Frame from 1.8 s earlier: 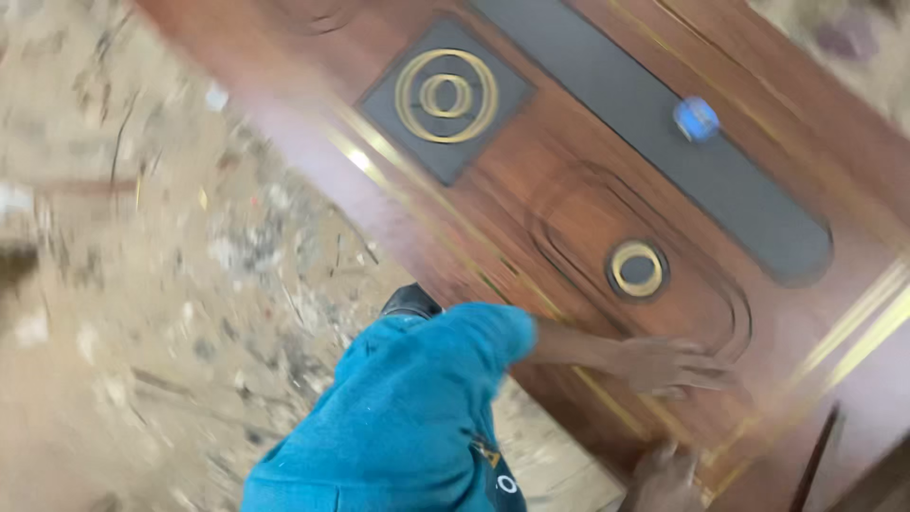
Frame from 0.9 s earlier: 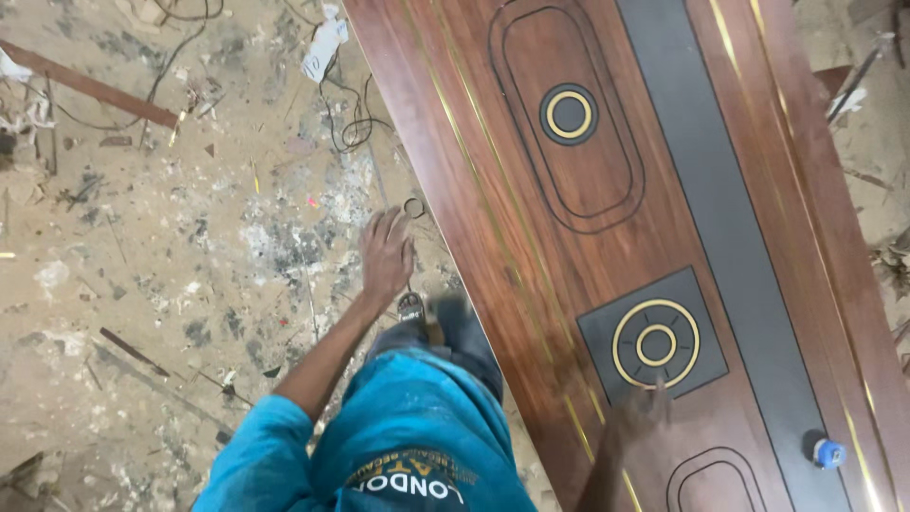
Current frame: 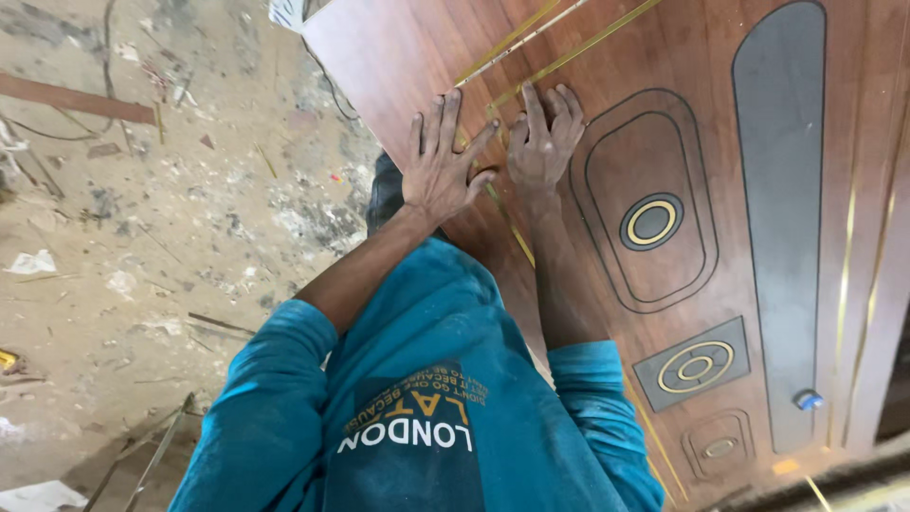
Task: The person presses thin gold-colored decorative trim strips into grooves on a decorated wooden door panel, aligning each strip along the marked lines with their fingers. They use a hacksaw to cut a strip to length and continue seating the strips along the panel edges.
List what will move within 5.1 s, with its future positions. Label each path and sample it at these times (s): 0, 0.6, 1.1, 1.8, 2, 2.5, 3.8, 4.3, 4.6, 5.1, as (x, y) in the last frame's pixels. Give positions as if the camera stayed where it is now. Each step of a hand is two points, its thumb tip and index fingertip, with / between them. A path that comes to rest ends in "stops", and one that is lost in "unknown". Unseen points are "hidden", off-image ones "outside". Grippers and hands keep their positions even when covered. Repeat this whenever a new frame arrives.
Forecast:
short gold trim strip: (509, 40) (509, 40) (631, 6) (616, 1) outside (534, 36) hidden hidden hidden hidden
left hand: (494, 176)/(493, 119) (495, 186)/(496, 135) (484, 112)/(484, 70) (433, 81)/(455, 54) (431, 83)/(451, 55) (425, 81)/(441, 60) (546, 307)/(576, 277) (619, 442)/(646, 441) (647, 470)/(657, 468) (655, 462)/(669, 460)
right hand: (525, 116)/(529, 84) (530, 138)/(531, 104) (559, 259)/(568, 250) (550, 316)/(560, 314) (549, 317)/(558, 314) (544, 318)/(548, 317) (517, 401)/(526, 400) (466, 454)/(464, 454) (519, 474)/(519, 467) (631, 500)/(638, 500)

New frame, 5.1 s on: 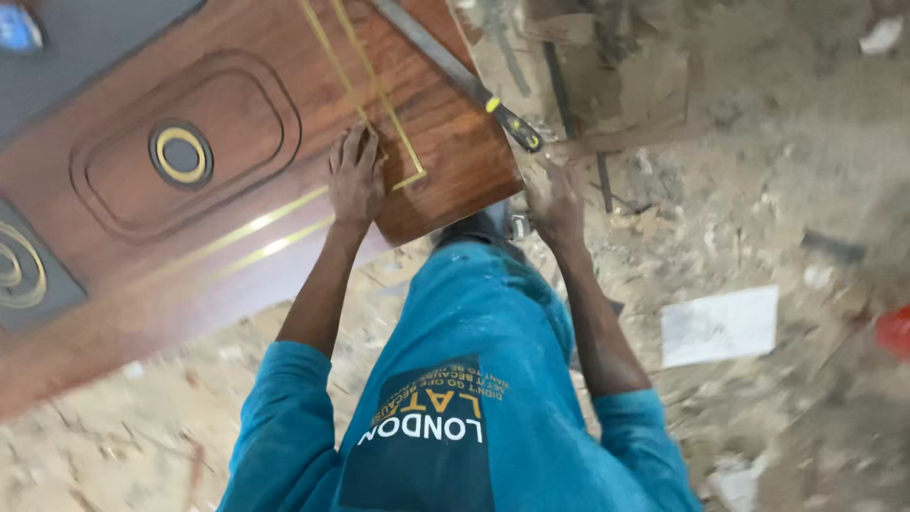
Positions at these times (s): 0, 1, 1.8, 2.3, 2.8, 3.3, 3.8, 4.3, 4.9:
metal file with black and yellow handle: (455, 71) outside outside outside outside outside outside outside outside
left hand: (381, 162)/(375, 133) outside outside outside outside outside outside outside outside
right hand: (526, 190)/(540, 168) outside outside outside outside outside outside outside outside

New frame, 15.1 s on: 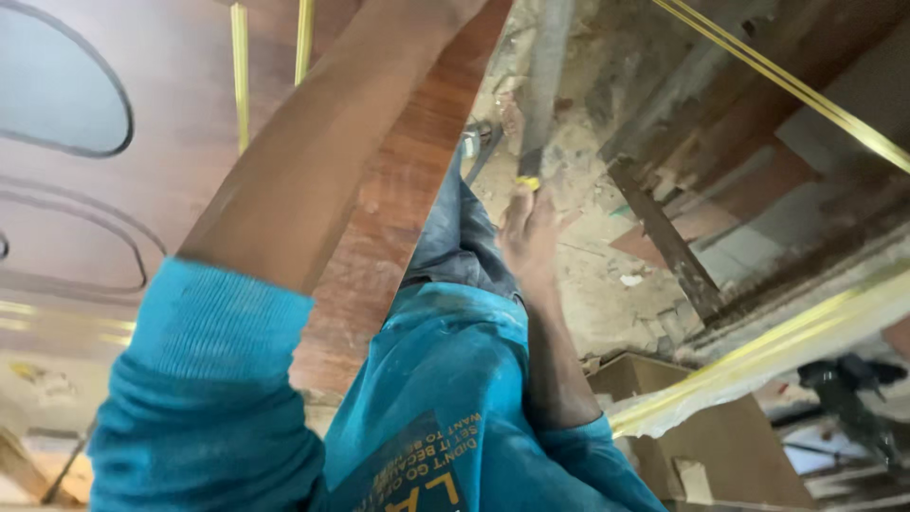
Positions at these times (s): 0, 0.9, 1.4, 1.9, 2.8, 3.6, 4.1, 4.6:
metal file with black and yellow handle: (539, 114) (540, 95) (546, 116) outside outside outside (761, 10) (643, 92)
right hand: (522, 152)/(518, 147) (527, 162)/(512, 181) (532, 187)/(517, 201) outside outside outside (715, 55)/(715, 80) (605, 157)/(598, 175)

